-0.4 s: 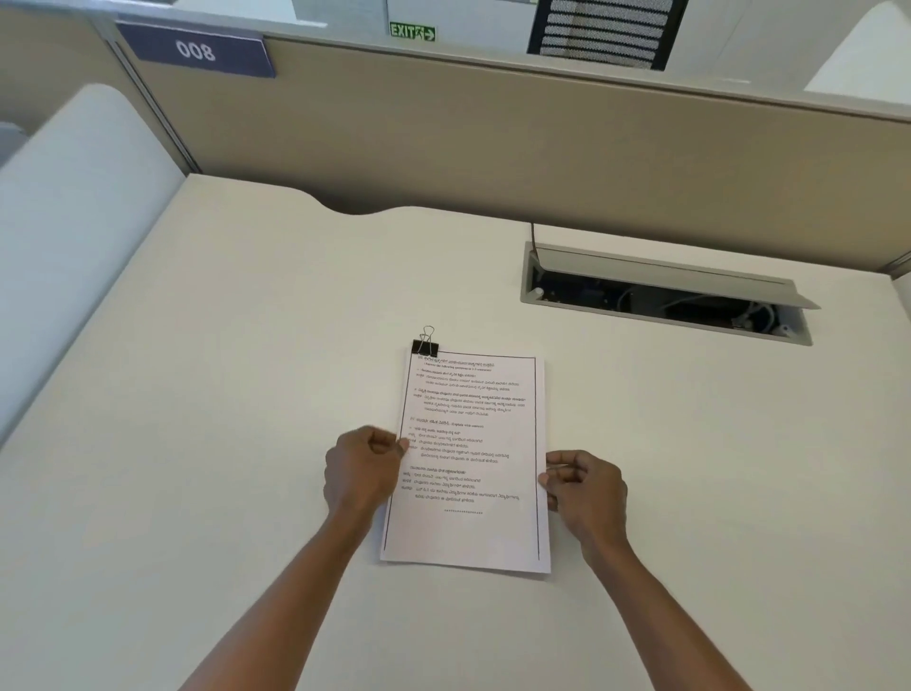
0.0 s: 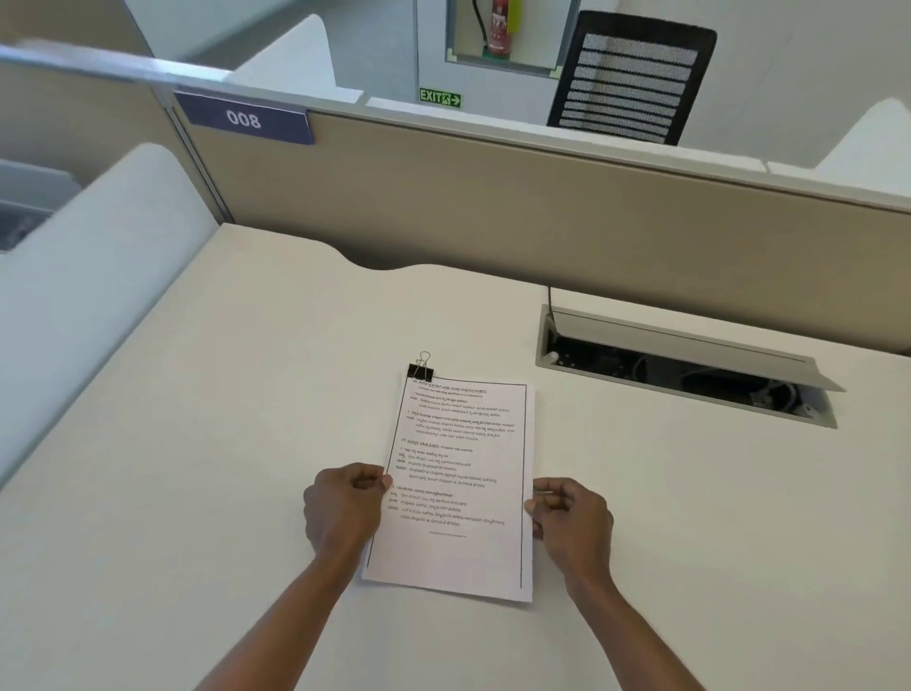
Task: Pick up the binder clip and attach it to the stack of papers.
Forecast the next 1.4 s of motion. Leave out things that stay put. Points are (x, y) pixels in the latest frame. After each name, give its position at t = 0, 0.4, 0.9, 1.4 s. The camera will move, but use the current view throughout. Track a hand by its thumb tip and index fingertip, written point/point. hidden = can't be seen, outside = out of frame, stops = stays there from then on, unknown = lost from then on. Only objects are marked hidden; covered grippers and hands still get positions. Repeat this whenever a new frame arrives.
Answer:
stack of printed papers with black binder clip: (455, 484) (444, 391) (450, 350) (453, 344)
left hand: (385, 477)/(386, 475) (386, 380)/(384, 375) (387, 345)/(392, 341) (388, 345)/(390, 342)
right hand: (530, 509)/(532, 494) (509, 412)/(509, 397) (511, 371)/(511, 358) (520, 367)/(511, 360)

